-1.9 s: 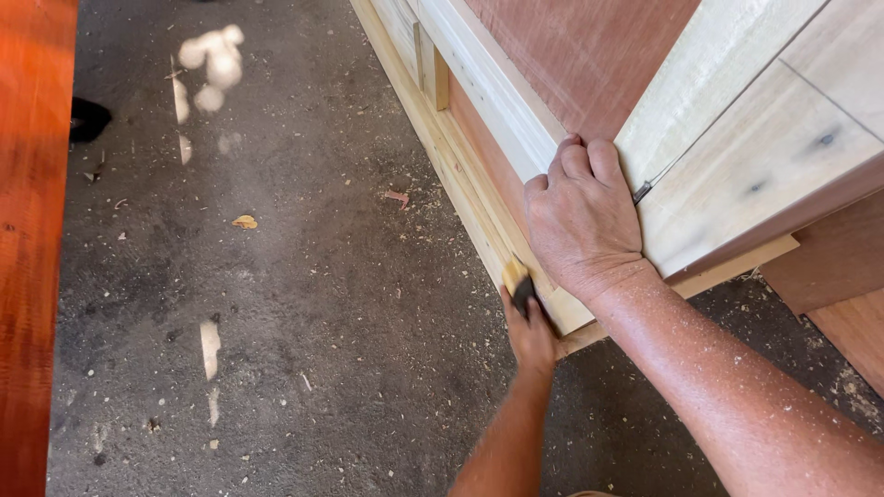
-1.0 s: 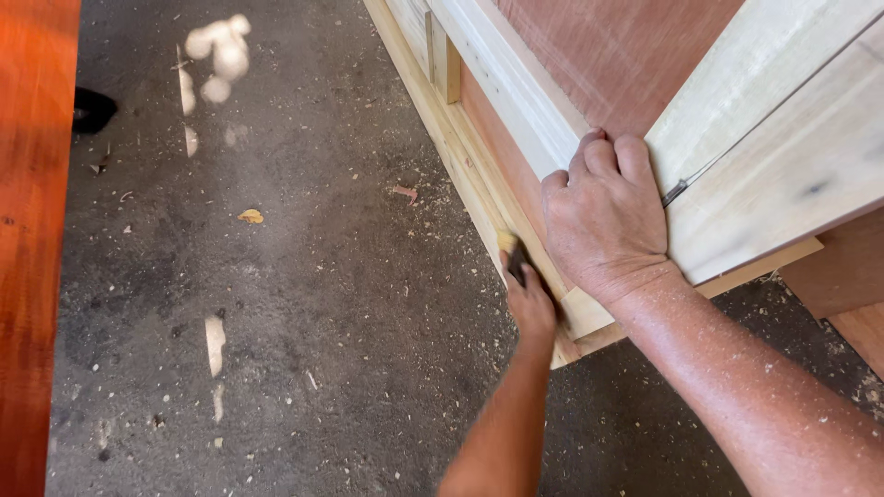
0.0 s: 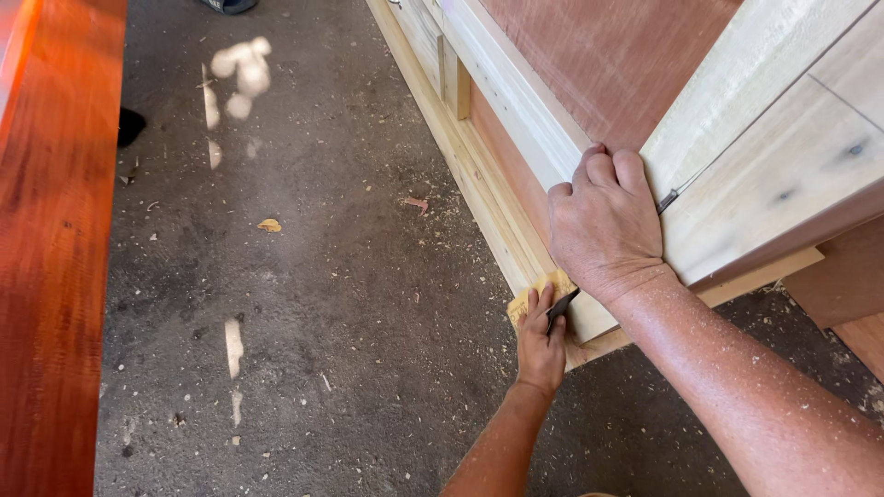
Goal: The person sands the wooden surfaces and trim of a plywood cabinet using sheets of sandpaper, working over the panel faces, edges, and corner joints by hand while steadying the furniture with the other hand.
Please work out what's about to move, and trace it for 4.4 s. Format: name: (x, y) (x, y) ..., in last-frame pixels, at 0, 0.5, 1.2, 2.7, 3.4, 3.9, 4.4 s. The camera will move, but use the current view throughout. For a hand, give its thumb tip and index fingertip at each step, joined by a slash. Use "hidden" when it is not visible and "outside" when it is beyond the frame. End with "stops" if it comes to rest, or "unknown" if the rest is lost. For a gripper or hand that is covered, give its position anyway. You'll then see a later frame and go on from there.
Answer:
folded yellow and black sandpaper: (543, 297) (524, 296) (517, 287) (516, 271) (517, 276) (513, 265) (520, 277)
left hand: (562, 311)/(562, 285) (559, 315)/(565, 304) (540, 295)/(547, 283) (560, 287)/(561, 273) (551, 296)/(566, 280) (545, 282)/(558, 270) (553, 294)/(561, 279)

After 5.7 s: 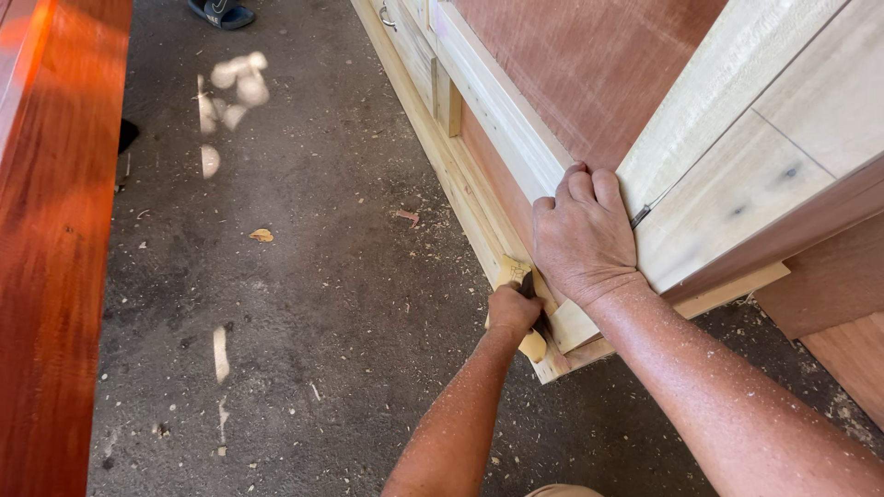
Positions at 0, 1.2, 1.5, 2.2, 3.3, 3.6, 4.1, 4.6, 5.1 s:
folded yellow and black sandpaper: (522, 293) (515, 297) (526, 301) (531, 315) (531, 318) (515, 268) (550, 295) (541, 300) (561, 301)
left hand: (539, 299)/(526, 290) (572, 292)/(553, 299) (550, 309)/(545, 308) (550, 305)/(541, 307) (533, 297)/(527, 294) (534, 292)/(535, 275) (568, 295)/(552, 279) (570, 307)/(575, 298) (588, 301)/(590, 289)

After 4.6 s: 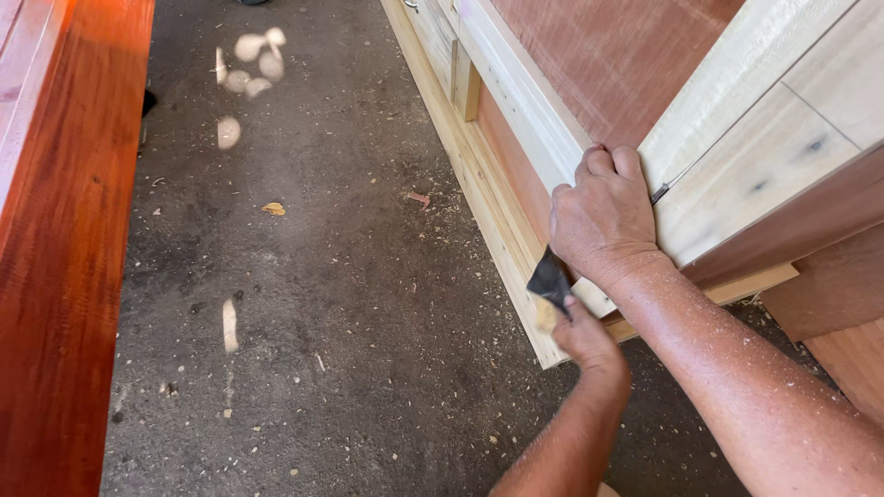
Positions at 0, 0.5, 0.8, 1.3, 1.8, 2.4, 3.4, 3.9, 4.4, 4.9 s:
folded yellow and black sandpaper: (548, 289) (568, 291) (545, 296) (545, 307) (545, 285) (553, 263) (550, 244) (559, 256) (540, 261) (559, 285)
left hand: (576, 297)/(582, 289) (596, 291)/(598, 280) (568, 300)/(570, 291) (571, 308)/(573, 301) (569, 300)/(578, 296) (575, 254)/(589, 250) (567, 254)/(568, 283) (558, 256)/(556, 276) (538, 267)/(506, 241) (580, 261)/(579, 257)
right hand: (560, 205)/(576, 204) (560, 203)/(575, 206) (561, 204)/(574, 205) (562, 201)/(577, 212) (566, 204)/(577, 215) (553, 194)/(564, 205) (525, 177)/(543, 195) (532, 183)/(547, 197) (534, 182)/(554, 194) (536, 181)/(554, 188)

